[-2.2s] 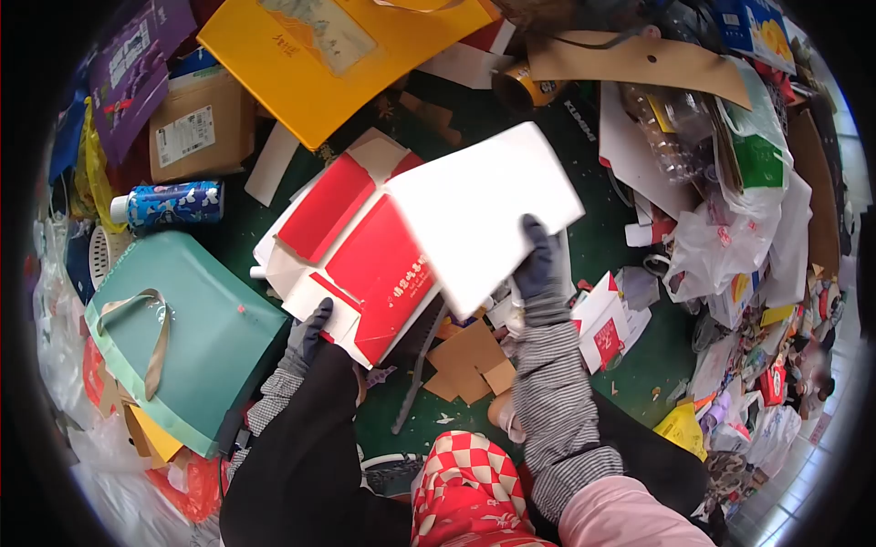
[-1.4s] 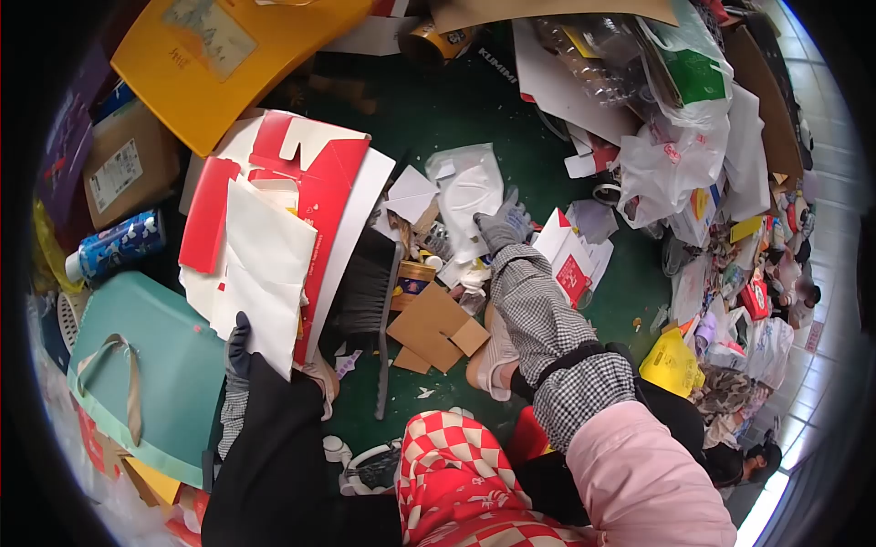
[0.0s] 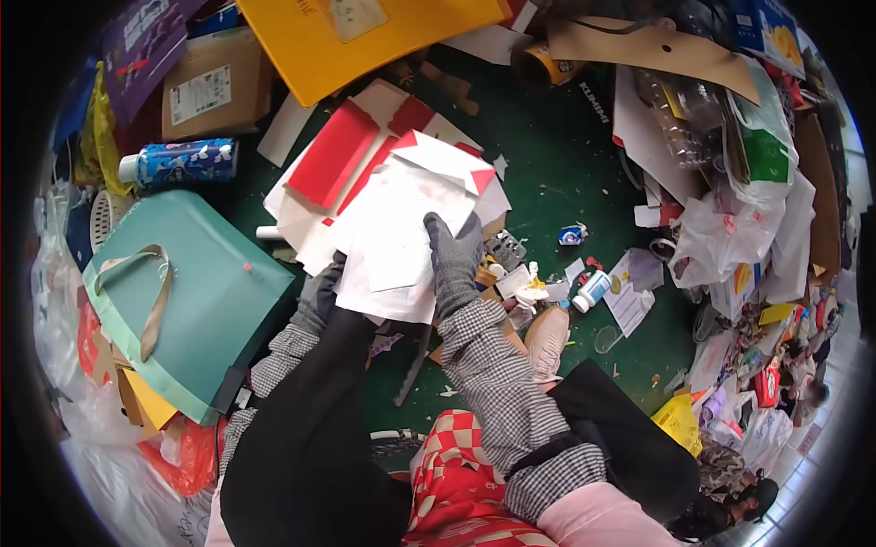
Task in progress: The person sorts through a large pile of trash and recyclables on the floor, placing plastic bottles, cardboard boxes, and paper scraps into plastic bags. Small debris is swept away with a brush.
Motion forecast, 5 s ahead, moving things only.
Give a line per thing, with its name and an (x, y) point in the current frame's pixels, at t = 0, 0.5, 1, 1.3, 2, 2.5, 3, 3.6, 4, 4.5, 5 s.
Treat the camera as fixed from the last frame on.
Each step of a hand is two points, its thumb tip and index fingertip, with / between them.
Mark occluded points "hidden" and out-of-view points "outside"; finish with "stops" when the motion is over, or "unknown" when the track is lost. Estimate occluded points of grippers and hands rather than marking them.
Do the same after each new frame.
stack of flattened red and white cartons: (383, 198) (369, 189) (640, 44) (703, 14) hidden hidden hidden hidden (81, 387) (79, 351) (82, 361)
wrinkled white wrapper: (390, 239) (408, 262) (718, 256) (757, 347) hidden hidden (110, 500) (106, 477) (111, 417) hidden hidden
small folded white and red carton: (445, 161) (481, 150) hidden hidden hidden hidden hidden hidden hidden hidden hidden
green gift bag filled with cardboard: (185, 301) (185, 301) (185, 301) (185, 301) (142, 299) (166, 260) (154, 305) (141, 292) (139, 285) (155, 231) (136, 236)
left hand: (344, 253)/(340, 232) (336, 252)/(334, 210) (138, 443)/(126, 442) (169, 456)/(162, 452) (156, 433)/(156, 423) (115, 368)/(141, 365) (142, 400)/(153, 383) (146, 394)/(153, 375) (164, 393)/(162, 371) (202, 389)/(182, 350) (177, 389)/(145, 358)
right hand: (429, 216)/(461, 207) (453, 238)/(427, 226) (751, 299)/(718, 217) (758, 432)/(793, 333) unknown

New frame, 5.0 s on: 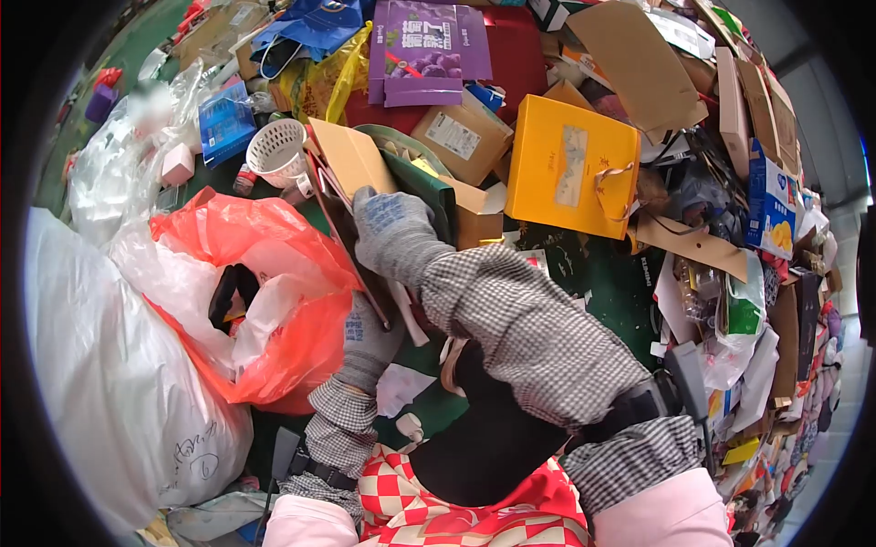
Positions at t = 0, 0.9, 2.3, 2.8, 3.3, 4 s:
stack of flattened red and white cartons: (349, 226) (397, 260) (413, 276) (399, 271) (367, 275) (343, 337)
green gift bag filled with cardboard: (411, 198) (424, 224) (445, 273) (428, 256) (414, 246) (407, 289)
hand brush: hidden hidden (409, 432) (528, 422) (543, 405) (552, 326)
brown cardboard piece: (546, 387) (546, 387) (546, 387) (546, 387) (579, 380) (561, 384)
crumpled white paper: (401, 388) (401, 388) (398, 390) (497, 405) (561, 395) (556, 400)
white paper tube: (496, 342) (496, 342) (496, 342) (496, 342) (496, 342) (570, 311)
small red and white box: (532, 272) (532, 272) (532, 272) (532, 272) (532, 272) (582, 283)
left hand: (401, 316)/(377, 278) (407, 215)/(341, 183) (372, 204)/(343, 177) (380, 214)/(354, 183) (353, 218)/(337, 183) (362, 361)/(340, 332)
right hand: (369, 237)/(380, 206) (429, 274)/(436, 225) (466, 475)/(473, 459) (547, 463)/(552, 444) (538, 452)/(549, 436) (530, 374)/(540, 362)

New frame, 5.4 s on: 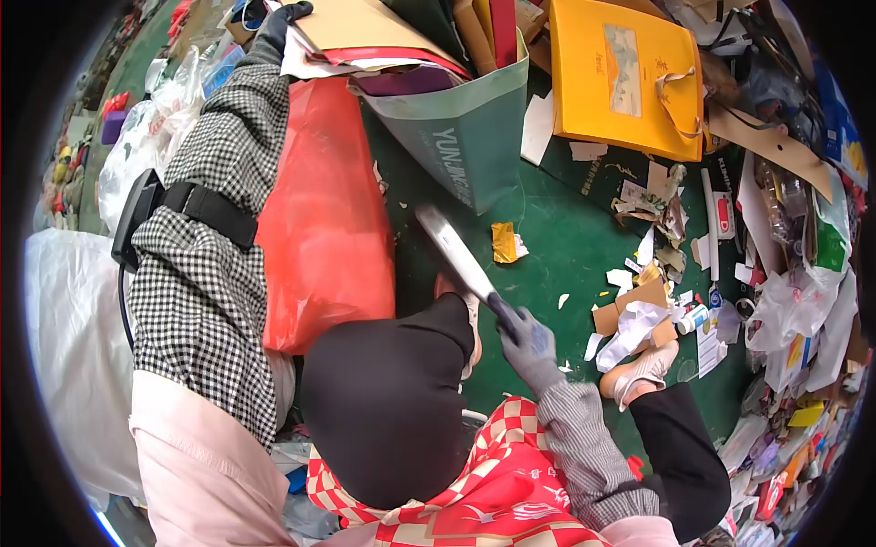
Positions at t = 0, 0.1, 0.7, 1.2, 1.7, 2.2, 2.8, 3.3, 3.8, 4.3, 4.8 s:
stack of flattened red and white cartons: (363, 60) (348, 81) (296, 88) (302, 59) (329, 116) (353, 151) (391, 170) (445, 184) (472, 152) (469, 145) (457, 147)
green gift bag filled with cardboard: (445, 103) (433, 115) (400, 119) (408, 107) (426, 122) (441, 144) (467, 152) (517, 162) (526, 169) (526, 166) (525, 157)
hand brush: (454, 257) (408, 266) (380, 218) (475, 225) (519, 273) (638, 383) (562, 352) (605, 372) (743, 380) (637, 381) (754, 400)
brown cardboard piece: (634, 312) (634, 312) (634, 312) (634, 312) (634, 312) (640, 311) (679, 241) stops
crumpled white paper: (631, 332) (631, 332) (631, 332) (631, 332) (631, 332) (634, 331) (686, 259) stops
red plastic bag: (326, 226) (320, 233) (309, 238) (380, 241) stops
left hand: (325, 12)/(336, 18) (307, 22)/(320, 27) (265, 48)/(280, 49) (298, 72)/(312, 72) (317, 61)/(332, 64) (321, 66)/(340, 70) (310, 92)/(329, 93) (365, 83)/(377, 84) (398, 72)/(417, 78) (402, 68)/(421, 79) (393, 58)/(409, 73)
right hand: (499, 330)/(494, 302) (436, 305)/(422, 276) (405, 279)/(401, 250) (502, 280)/(490, 252) (551, 350)/(553, 327) (590, 408)/(615, 407) (573, 411)/(590, 384) (637, 413)/(640, 387) (733, 439)/(748, 413) (672, 406)/(670, 387) (731, 427)/(743, 422)

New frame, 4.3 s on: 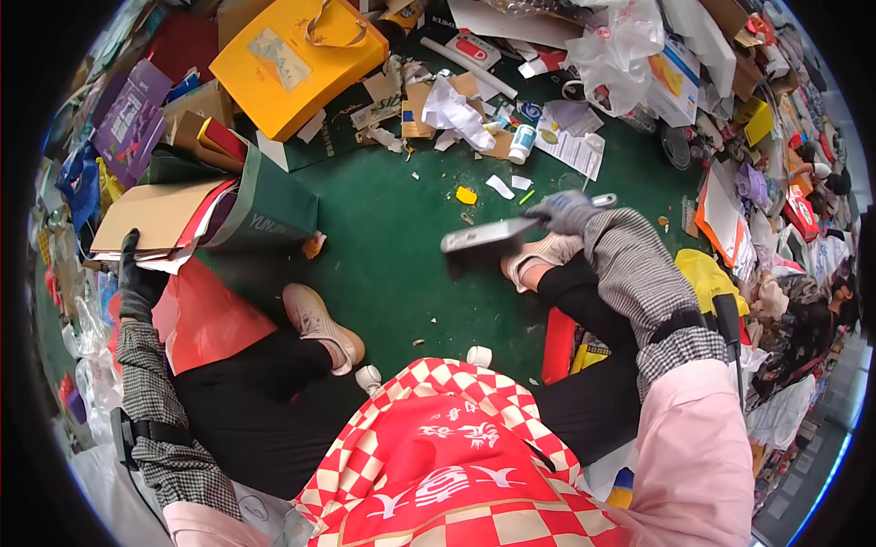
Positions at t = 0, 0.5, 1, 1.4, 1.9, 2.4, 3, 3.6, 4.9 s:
stack of flattened red and white cartons: (199, 226) (198, 232) (205, 236) (204, 250) (267, 306) (280, 144) (284, 179) (254, 265) (307, 377)
green gift bag filled with cardboard: (239, 198) (241, 191) (228, 191) (203, 190) (293, 190) (311, 213) (324, 211) (308, 245) (321, 241)
hand brush: (486, 239) (643, 149) (594, 163) hidden hidden hidden hidden hidden (622, 187)
left hand: (135, 234)/(151, 224) (129, 233)/(146, 226) (131, 237)/(140, 229) (135, 241)/(149, 236) (210, 246)/(211, 228) (320, 251)/(289, 215) (295, 243)/(255, 207) (184, 283)/(203, 265) (247, 260)/(194, 224)
right hand: (545, 227)/(528, 214) (648, 189)/(659, 174) (582, 188)/(596, 179) (285, 116)/(310, 84) (394, 233)/(400, 211) (328, 280)/(338, 126) (353, 294)/(344, 180) (312, 357)/(304, 270) (361, 142)/(349, 163)

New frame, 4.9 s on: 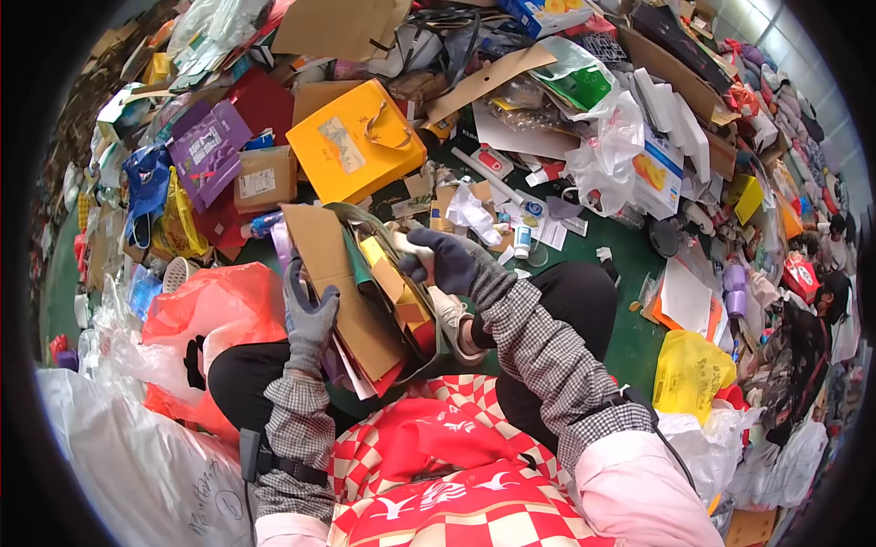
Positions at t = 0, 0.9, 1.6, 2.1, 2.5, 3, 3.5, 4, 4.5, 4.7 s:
stack of flattened red and white cartons: (349, 369) (358, 339) hidden hidden hidden hidden hidden hidden hidden hidden
green gift bag filled with cardboard: (376, 287) (391, 251) (415, 208) (410, 199) (410, 199) (409, 199) (408, 200) (394, 212) (388, 271) (376, 244)
brown cardboard piece: (458, 208) (458, 208) (447, 205) (475, 169) (466, 187) (466, 200) (480, 233) (477, 135) (403, 217) (432, 213)
crumpled white paper: (471, 215) (471, 215) (462, 207) (478, 180) (472, 188) (467, 210) (477, 231) (473, 149) (385, 224) (398, 228)
white paper tube: (486, 175) (486, 175) (486, 175) (478, 170) (471, 166) (461, 161) (477, 182) (435, 45) (371, 145) (393, 151)
left hand: (327, 288)/(299, 256) (329, 245)/(309, 216) (361, 218)/(335, 194) (367, 211)/(334, 185) unknown
right hand: (411, 235)/(402, 245) (433, 243)/(438, 239) (466, 209)/(463, 170) (483, 168)/(499, 158) (477, 180)/(495, 167) (478, 195)/(488, 185) (483, 222)/(494, 219) (499, 136)/(488, 131) (404, 220)/(413, 205) (420, 219)/(437, 198)

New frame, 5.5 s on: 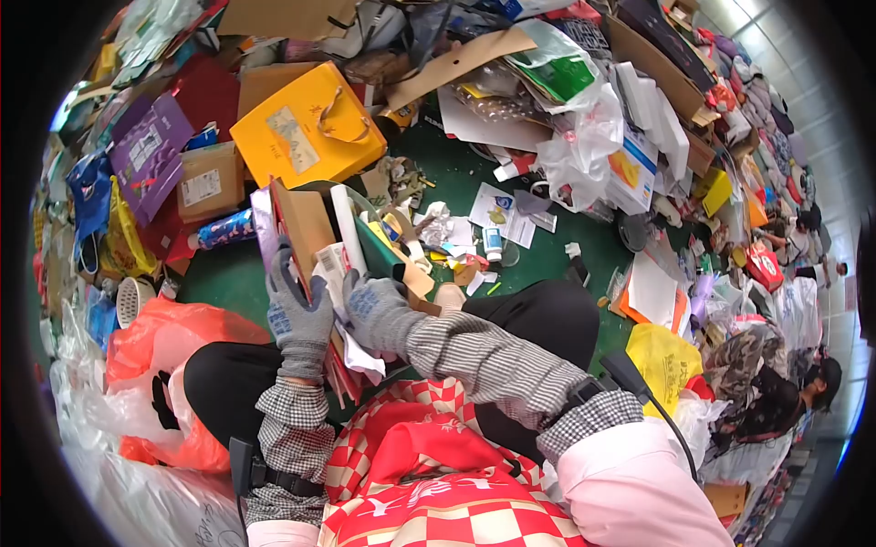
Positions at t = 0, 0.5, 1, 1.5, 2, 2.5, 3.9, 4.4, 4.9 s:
stack of flattened red and white cartons: (294, 260) (286, 242) (286, 270) (267, 301) (267, 293) (250, 281) (286, 276) (297, 249) (303, 229)
green gift bag filled with cardboard: (363, 260) (358, 266) (348, 276) (337, 287) (345, 293) (344, 288) (378, 313) (387, 288) (418, 313)
crumpled white paper: (359, 349) (369, 354) (386, 363) (386, 363) (377, 368) (372, 357) (373, 401) hidden hidden
white paper tube: (346, 226) (340, 245) (340, 245) (340, 245) (340, 245) (340, 245) hidden hidden hidden
left hand: (314, 278)/(284, 245) (315, 285)/(288, 249) (312, 293)/(288, 262) (330, 355)/(278, 315) (360, 348)/(358, 324) (346, 293)/(335, 292) (431, 241)/(396, 224) (431, 227)/(425, 208) (433, 205)/(416, 186)
right hand: (355, 314)/(357, 269) (343, 311)/(352, 282) (419, 251)/(437, 243) (393, 244)/(391, 254) (453, 241)/(443, 225) (451, 265)/(439, 239) (448, 289)/(429, 298) (442, 311)/(443, 329) (521, 352)/(518, 335)

